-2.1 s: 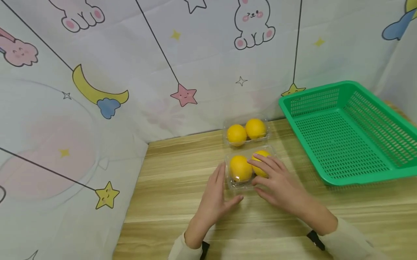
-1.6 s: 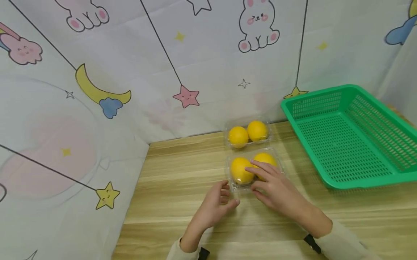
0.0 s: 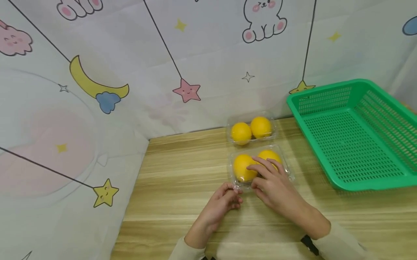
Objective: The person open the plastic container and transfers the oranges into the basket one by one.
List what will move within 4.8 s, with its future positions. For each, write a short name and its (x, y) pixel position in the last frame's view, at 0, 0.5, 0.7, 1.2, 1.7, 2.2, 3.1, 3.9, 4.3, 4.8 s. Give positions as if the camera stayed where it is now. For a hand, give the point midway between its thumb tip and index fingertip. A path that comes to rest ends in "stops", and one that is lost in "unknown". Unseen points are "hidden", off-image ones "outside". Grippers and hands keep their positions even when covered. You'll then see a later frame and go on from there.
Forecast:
left hand: (234, 189) (235, 189) (235, 188) (237, 189) (229, 192) (233, 181) (267, 176) stops
right hand: (249, 189) (250, 189) (249, 189) (250, 188) (256, 186) (271, 178) (289, 172) (283, 179) stops

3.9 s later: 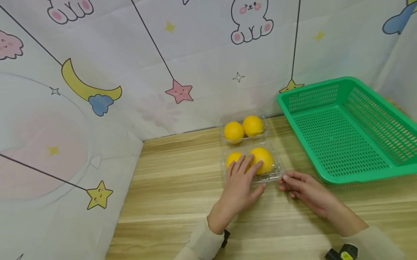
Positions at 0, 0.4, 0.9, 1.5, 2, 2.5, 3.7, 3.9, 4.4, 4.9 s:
left hand: (259, 173) (259, 172) (259, 173) (259, 172) (253, 169) (245, 176) (232, 197) stops
right hand: (275, 176) (274, 175) (276, 174) (275, 174) (275, 176) (275, 176) (273, 168) (262, 169) (239, 168) (228, 170)

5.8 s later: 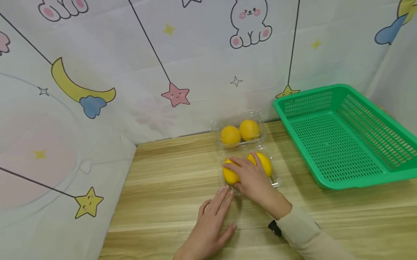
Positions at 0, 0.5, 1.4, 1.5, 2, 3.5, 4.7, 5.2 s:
orange: (234, 171) (234, 171) (233, 169) (233, 167) (236, 162) (315, 147) (326, 162) (329, 166)
right hand: (226, 174) (227, 173) (225, 171) (225, 169) (226, 164) (302, 150) (312, 161) (310, 161)

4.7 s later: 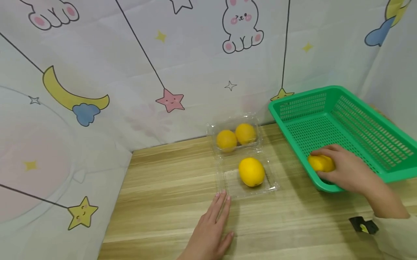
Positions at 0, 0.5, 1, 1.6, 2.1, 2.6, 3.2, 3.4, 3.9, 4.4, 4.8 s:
orange: (322, 164) (326, 168) (327, 169) (323, 172) stops
right hand: (308, 163) (306, 164) (307, 162) (308, 156) (286, 157) (255, 165) (239, 170) stops

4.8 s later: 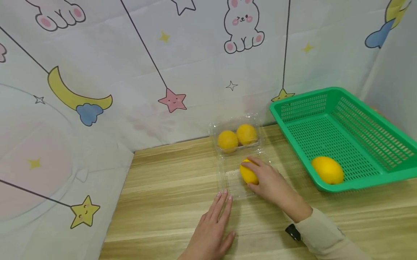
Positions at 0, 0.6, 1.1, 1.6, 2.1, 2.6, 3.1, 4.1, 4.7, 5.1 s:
orange: (251, 171) (253, 165) (277, 150) (301, 142) (308, 138) (313, 137) (312, 141) (306, 145) stops
right hand: (241, 173) (244, 168) (268, 152) (293, 143) (300, 140) (305, 135) (302, 138) (299, 145) (301, 147) (299, 144)

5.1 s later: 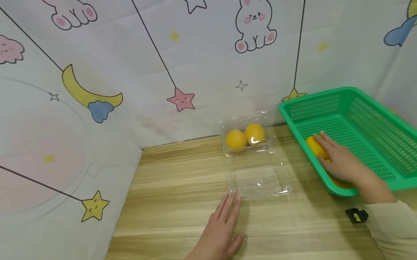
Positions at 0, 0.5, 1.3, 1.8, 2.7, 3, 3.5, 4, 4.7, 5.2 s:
clear plastic clamshell container: (256, 171) (255, 172) (256, 172) (255, 172) (246, 174) (236, 176) (220, 177) (204, 176) (192, 176) (190, 174)
left hand: (238, 214) (237, 216) (238, 215) (237, 214) (226, 215) (217, 217) (199, 217) (184, 215) (170, 206) (168, 201)
right hand: (310, 145) (318, 132) (272, 182) (273, 182) (261, 186) (251, 188) (233, 191) (215, 190) (202, 186) (201, 178)

